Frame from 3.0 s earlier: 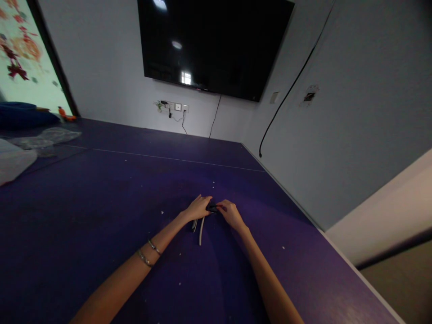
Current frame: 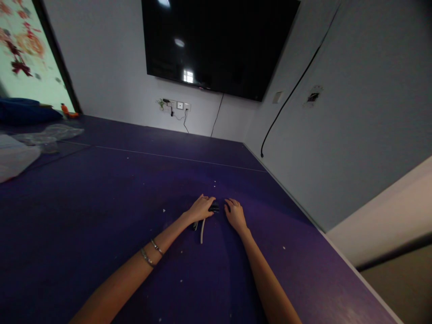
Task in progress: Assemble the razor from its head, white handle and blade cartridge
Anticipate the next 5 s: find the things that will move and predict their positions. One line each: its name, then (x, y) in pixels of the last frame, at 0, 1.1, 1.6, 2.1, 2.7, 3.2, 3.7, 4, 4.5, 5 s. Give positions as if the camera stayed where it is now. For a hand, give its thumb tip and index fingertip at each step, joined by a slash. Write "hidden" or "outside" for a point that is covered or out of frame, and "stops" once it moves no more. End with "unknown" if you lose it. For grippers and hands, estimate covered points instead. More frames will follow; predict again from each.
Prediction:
black and grey razor: (196, 224) (200, 210) (205, 205) (220, 214) (253, 218) (255, 221) stops
long curved white handle: (203, 228) (204, 222) (204, 223) (206, 214) (205, 223) (204, 221) (223, 209) (231, 217) (267, 220) (265, 225)
left hand: (213, 213)/(216, 200) (200, 215)/(197, 215) (206, 211)/(201, 214) (216, 224)/(213, 224) (209, 226)/(203, 227) (204, 223)/(201, 226) (221, 214)/(216, 219) (230, 221)/(224, 223) (216, 215)/(213, 203) (213, 212)/(215, 202)
right hand: (227, 205)/(225, 200) (227, 206)/(225, 201) (224, 204)/(222, 200) (216, 219)/(218, 219) (251, 212)/(250, 213) (254, 216)/(252, 217) (234, 205)/(233, 202) (228, 209)/(229, 206) (265, 214)/(261, 214) (265, 219)/(262, 219)

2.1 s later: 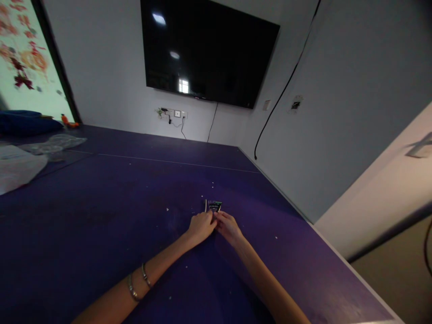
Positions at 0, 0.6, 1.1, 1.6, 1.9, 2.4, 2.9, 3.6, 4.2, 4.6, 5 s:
black and grey razor: (218, 210) (248, 213) stops
long curved white handle: (206, 210) (205, 217) (204, 216) (220, 202) (227, 207) (260, 213) (259, 218) (255, 213) stops
small dark blade cartridge pack: (213, 206) (213, 206) (213, 206) (213, 206) (213, 206) (213, 207) (214, 206) (231, 215) (264, 209) (266, 213) (264, 214)
left hand: (215, 219)/(212, 220) (209, 222)/(203, 224) (205, 220)/(201, 223) (219, 210)/(215, 215) (227, 215)/(222, 218) (215, 213)/(212, 202) (211, 210)/(213, 201) (229, 224)/(231, 208) (204, 217)/(206, 207) (197, 215)/(200, 206) (184, 212)/(187, 204)
right hand: (215, 214)/(216, 214) (246, 209)/(246, 210) (249, 213)/(248, 213) (231, 201)/(229, 199) (225, 205)/(226, 203) (259, 210)/(255, 211) (260, 215)/(257, 215) (233, 227)/(228, 209) (267, 215)/(262, 205) (268, 219)/(263, 211) (265, 214)/(260, 204)

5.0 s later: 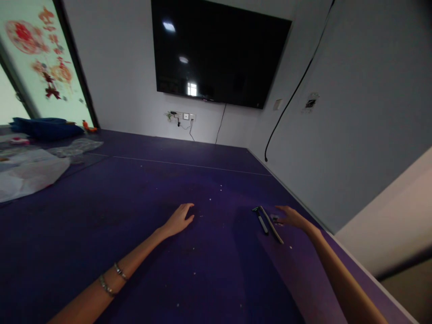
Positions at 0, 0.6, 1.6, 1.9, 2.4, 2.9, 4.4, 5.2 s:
black and grey razor: (261, 221) (261, 221) (261, 221) (261, 221) (261, 219) (262, 219) (197, 211) (193, 208)
left hand: (193, 215)/(195, 207) (171, 213)/(173, 205) (170, 215)/(173, 210) (170, 215)/(173, 209) (170, 214)/(173, 209) (170, 214)/(173, 209) (200, 209)/(197, 213) (197, 212)/(191, 215)
right hand: (278, 220)/(272, 208) (233, 231)/(232, 222) (233, 231)/(231, 222) (240, 226)/(237, 215) (265, 227)/(262, 224) (267, 229)/(262, 224) (238, 240)/(233, 236) (273, 231)/(270, 227)

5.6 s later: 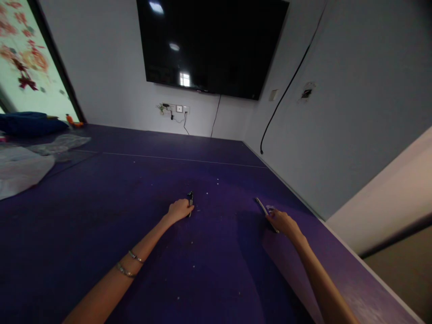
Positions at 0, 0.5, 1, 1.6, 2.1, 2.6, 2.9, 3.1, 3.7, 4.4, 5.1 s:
long curved white handle: (267, 214) (247, 212) (202, 207) stops
small dark blade cartridge pack: (271, 210) (271, 210) (271, 210) (271, 210) (256, 206) (242, 202) (223, 202) (214, 202) stops
left hand: (193, 206)/(189, 210) (190, 202)/(188, 207) (186, 201)/(185, 206) (186, 201)/(185, 207) (185, 201)/(184, 207) (185, 201)/(185, 207) (185, 202)/(185, 207) (185, 202)/(186, 207) (186, 202)/(186, 207) (180, 200)/(179, 192) (185, 198)/(184, 198)
right hand: (267, 216)/(271, 218) (246, 213)/(249, 218) (201, 208)/(204, 210) (247, 208)/(241, 201) unknown

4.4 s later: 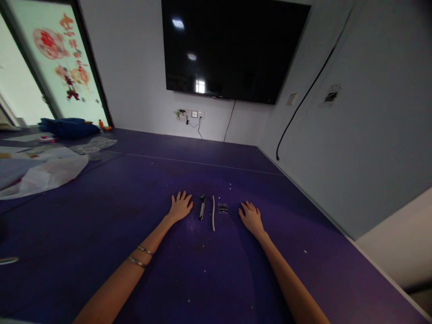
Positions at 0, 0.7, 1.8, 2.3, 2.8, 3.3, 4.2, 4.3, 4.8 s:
black and grey razor: (202, 208) (202, 208) (200, 201) (198, 203) (199, 206) (198, 206) (207, 192) stops
left hand: (192, 202)/(191, 195) (197, 201)/(196, 200) (201, 193)/(202, 197) (200, 195)/(202, 200) (200, 197)/(200, 203) (201, 196)/(199, 204) (212, 187)/(212, 189) (214, 189)/(212, 189) (215, 190)/(211, 189)

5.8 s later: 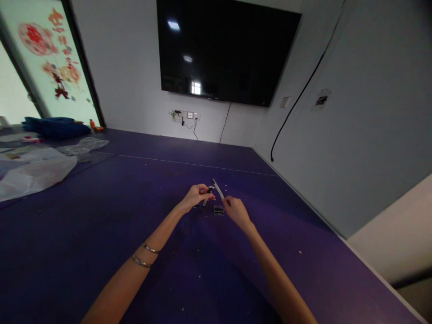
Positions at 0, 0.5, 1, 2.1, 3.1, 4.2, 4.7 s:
long curved white handle: (222, 196) (228, 188) (224, 192) (224, 192) (225, 192) (228, 191) (228, 195)
right hand: (224, 200)/(223, 205) (237, 193)/(231, 189) (236, 195)/(228, 190) (235, 196)/(228, 191) (236, 196)/(229, 192) (237, 196)/(231, 192) (237, 199)/(232, 194)

